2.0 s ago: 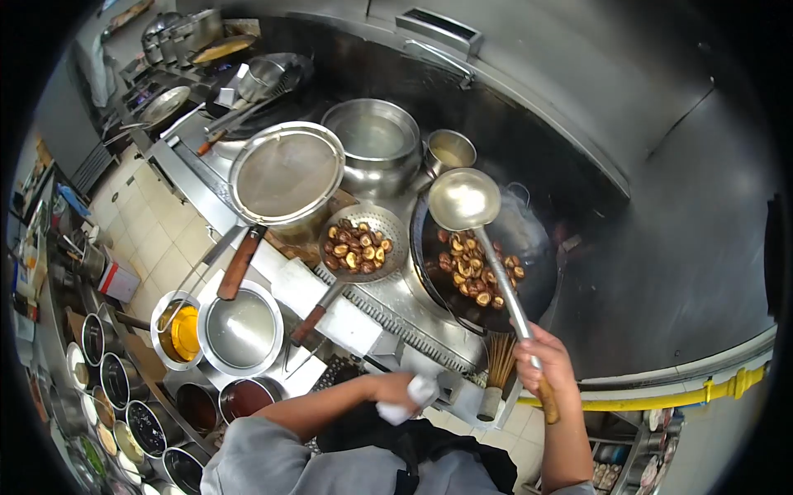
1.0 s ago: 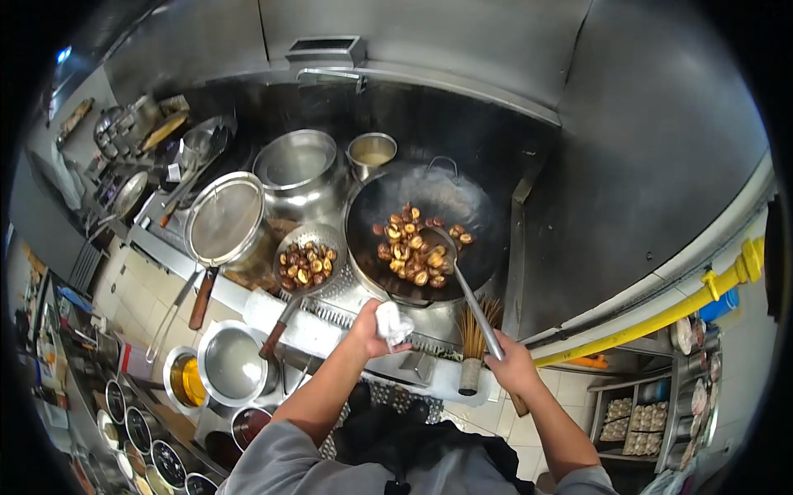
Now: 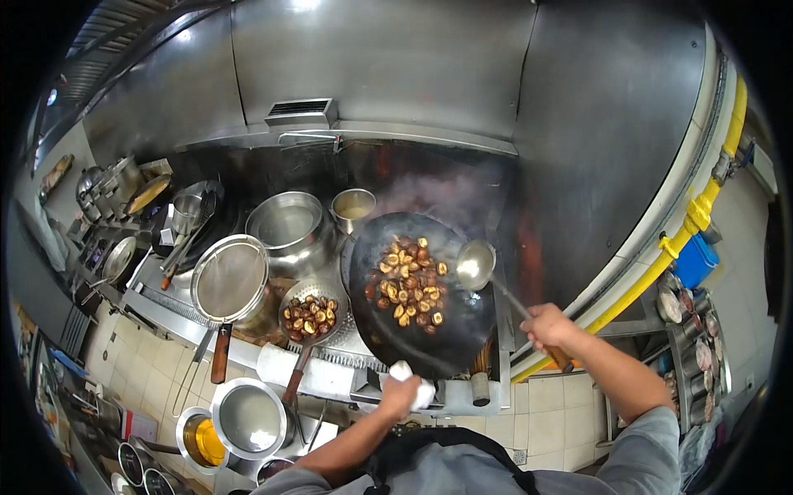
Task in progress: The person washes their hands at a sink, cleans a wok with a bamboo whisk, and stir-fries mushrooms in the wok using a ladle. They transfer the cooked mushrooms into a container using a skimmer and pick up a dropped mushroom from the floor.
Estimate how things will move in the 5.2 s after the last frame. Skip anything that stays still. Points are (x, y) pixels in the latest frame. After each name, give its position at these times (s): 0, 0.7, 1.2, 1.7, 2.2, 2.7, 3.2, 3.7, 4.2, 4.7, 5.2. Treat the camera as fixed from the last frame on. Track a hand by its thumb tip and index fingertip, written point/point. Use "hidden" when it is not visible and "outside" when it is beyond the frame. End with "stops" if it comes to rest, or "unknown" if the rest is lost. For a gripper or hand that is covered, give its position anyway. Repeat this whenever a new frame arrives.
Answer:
long steel ladle with wooden grip: (501, 288) (374, 285) (327, 303) (443, 300) (463, 320) (489, 301) (404, 302) (335, 312) (440, 300) (460, 299) (461, 305)
white cloth: (415, 387) (412, 340) (412, 344) (412, 348) (412, 355) (423, 392) (405, 350) (408, 355) (411, 361) (424, 384) (434, 369)
black wok: (421, 295) (400, 275) (405, 270) (401, 274) (419, 286) (432, 298) (412, 282) (402, 274) (409, 290) (422, 300) (433, 288)
batch of cooked mushrooms: (410, 283) (358, 253) (311, 312) stops
left hand: (416, 367)/(417, 367) (412, 327)/(420, 330) (404, 317)/(415, 316) (412, 331)/(424, 335) (415, 349)/(425, 351) (423, 370)/(423, 374) (407, 334)/(416, 338) (407, 317)/(415, 320) (408, 337)/(416, 339) (422, 358)/(433, 360) (433, 354)/(437, 359)
right hand: (521, 328)/(520, 327) (438, 312)/(422, 314) (367, 335)/(361, 313) (496, 353)/(491, 320) (524, 362)/(514, 338) (508, 329)/(509, 329) (458, 324)/(444, 328) (371, 337)/(365, 318) (505, 354)/(494, 321) (510, 340)/(500, 316) (484, 327)/(485, 330)

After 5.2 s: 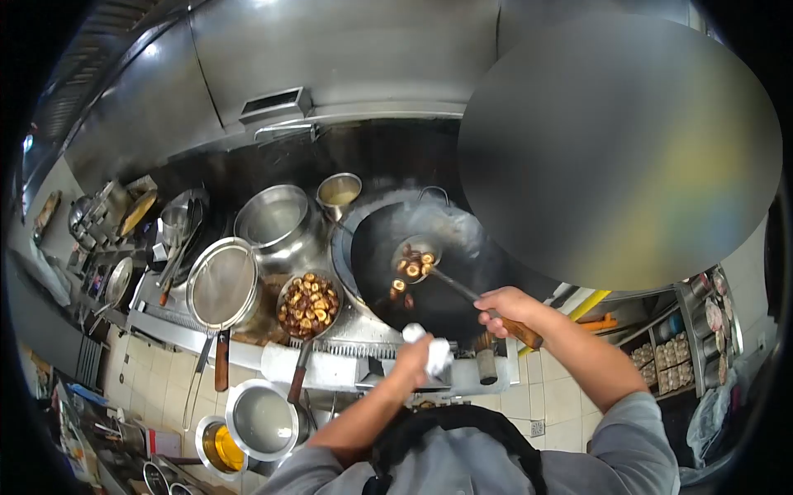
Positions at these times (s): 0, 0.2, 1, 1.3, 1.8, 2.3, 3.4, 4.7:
long steel ladle with wooden grip: (454, 285) (420, 304) (328, 284) (429, 246) (448, 294) (406, 305) (313, 293) (353, 280)
white cloth: (434, 353) (414, 353) (389, 319) (410, 337) (386, 333) (397, 325) (313, 371) (325, 432)
black wok: (424, 269) (419, 277) (402, 257) (408, 267) (407, 267) (406, 265) (401, 261) (401, 261)
perforated steel skimmer: (309, 307) (309, 307) (309, 307) (309, 307) (309, 307) (309, 307) (304, 310) (296, 338)
batch of cooked mushrooms: (309, 306) (309, 306) (309, 306) (309, 306) (309, 306) (309, 306) (305, 309) (296, 339)
left hand: (431, 338)/(436, 341) (413, 331)/(421, 334) (398, 297)/(409, 303) (406, 316)/(415, 318) (386, 313)/(393, 319) (397, 303)/(404, 314) (309, 364)/(323, 366) (326, 433)/(333, 421)
right hand: (480, 306)/(481, 309) (463, 319)/(456, 326) (385, 330)/(379, 304) (460, 290)/(458, 266) (499, 322)/(487, 303) (462, 324)/(450, 325) (373, 341)/(361, 311) (423, 341)/(409, 310)

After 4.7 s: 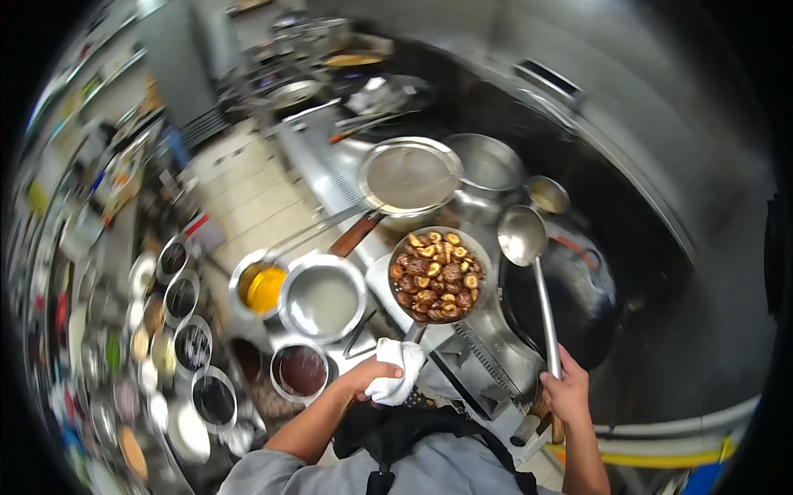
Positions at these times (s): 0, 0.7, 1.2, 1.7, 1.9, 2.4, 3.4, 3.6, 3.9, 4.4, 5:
long steel ladle with wooden grip: (540, 285) outside hidden hidden hidden hidden hidden hidden hidden hidden hidden
white cloth: (395, 372) outside hidden hidden hidden hidden hidden hidden hidden hidden hidden
perforated steel skimmer: (437, 276) outside hidden hidden hidden hidden hidden hidden hidden hidden hidden
batch of cooked mushrooms: (436, 276) outside hidden hidden hidden hidden hidden hidden hidden hidden hidden
left hand: (399, 375)/(409, 369) outside unknown
right hand: (542, 378)/(553, 345) outside unknown

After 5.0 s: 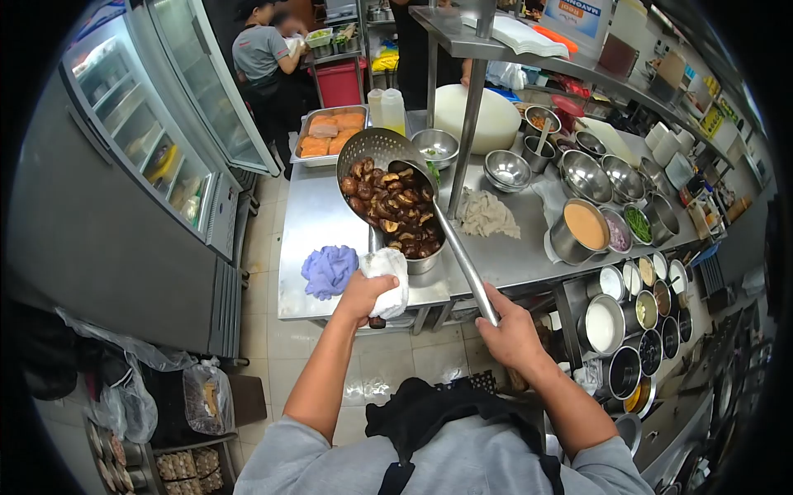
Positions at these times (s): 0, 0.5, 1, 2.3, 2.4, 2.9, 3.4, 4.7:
long steel ladle with wooden grip: (451, 238) (465, 264) (454, 222) (459, 264) (459, 252) (446, 253) (458, 249) (427, 307)
white cloth: (387, 281) (378, 279) (370, 288) (365, 289) (361, 288) (377, 290) (353, 279) (353, 432)
perforated steel skimmer: (385, 181) (370, 176) (371, 182) (358, 181) (352, 181) (387, 174) (352, 172) (369, 295)
batch of cooked mushrooms: (390, 203) (395, 211) (392, 209) (402, 225) (402, 225) (412, 239) stops
left hand: (395, 280)/(395, 269) (387, 278)/(387, 269) (378, 287)/(380, 274) (373, 288)/(372, 273) (369, 288)/(369, 273) (387, 292)/(384, 278) (361, 281)/(359, 266) (353, 435)/(355, 414)
right hand: (484, 320)/(489, 284) (500, 352)/(505, 316) (495, 316)/(499, 277) (498, 348)/(500, 311) (500, 343)/(503, 306) (507, 335)/(498, 300) (521, 320)/(506, 292) (531, 362)/(516, 335)

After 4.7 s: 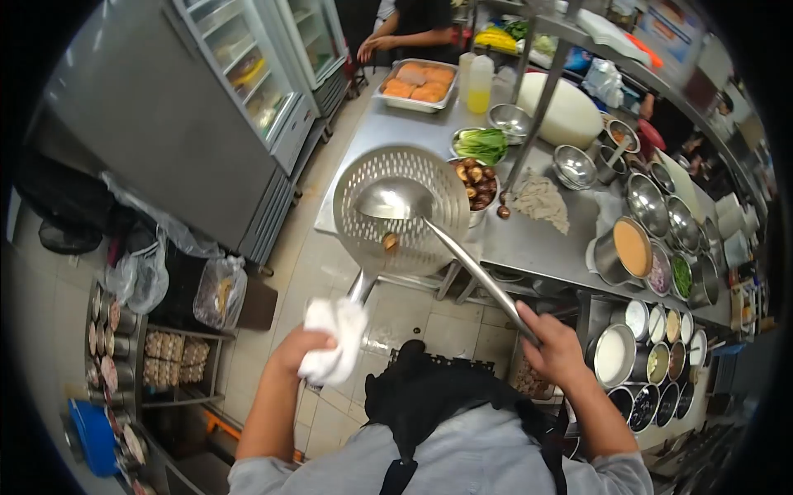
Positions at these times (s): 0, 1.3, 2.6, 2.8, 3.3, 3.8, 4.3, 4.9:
long steel ladle with wooden grip: (451, 245) (481, 215) (510, 322) (471, 331) (395, 211) (402, 306) (413, 378) (486, 215)
white cloth: (333, 339) (292, 317) (408, 363) (389, 379) (335, 372) (320, 365) (323, 403) (304, 357)
perforated steel skimmer: (400, 213) (376, 236) (467, 314) (446, 331) (361, 312) (346, 303) (360, 348) (368, 288)
left hand: (332, 340)/(344, 324) (289, 313)/(312, 316) (406, 355)/(425, 357) (387, 371)/(408, 370) (332, 366)/(349, 362) (318, 362)/(336, 360) (318, 398)/(338, 396) (301, 351)/(328, 351)
right hand: (530, 344)/(526, 305) (509, 281)/(508, 269) (526, 410)/(533, 381) (498, 413)/(506, 380) (432, 279)/(425, 248) (440, 396)/(449, 359) (474, 441)/(457, 419) (482, 322)/(507, 288)

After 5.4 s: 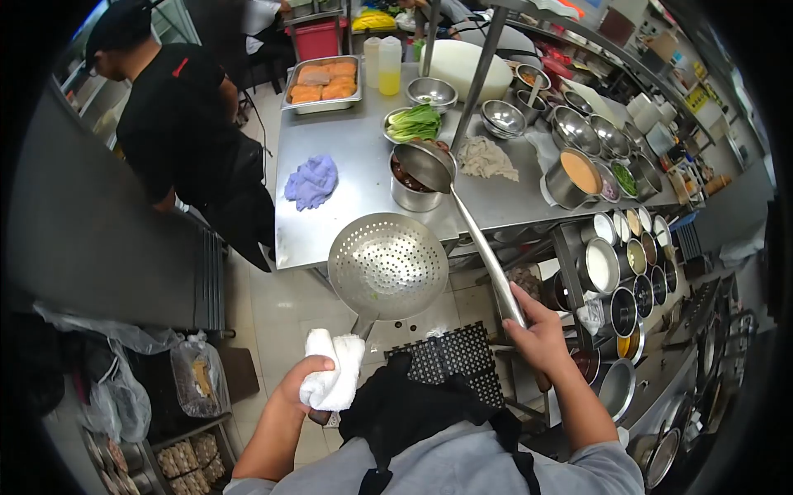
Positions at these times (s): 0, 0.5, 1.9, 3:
long steel ladle with wooden grip: (468, 223) (584, 358) hidden hidden
white cloth: (332, 369) (409, 364) (534, 308) hidden
perforated steel skimmer: (388, 266) (507, 330) (625, 471) hidden
left hand: (325, 363)/(352, 354) (411, 365)/(412, 365) (548, 312)/(535, 303) (402, 322)/(402, 319)
right hand: (510, 326)/(515, 289) (554, 449)/(572, 433) outside (429, 486)/(432, 486)

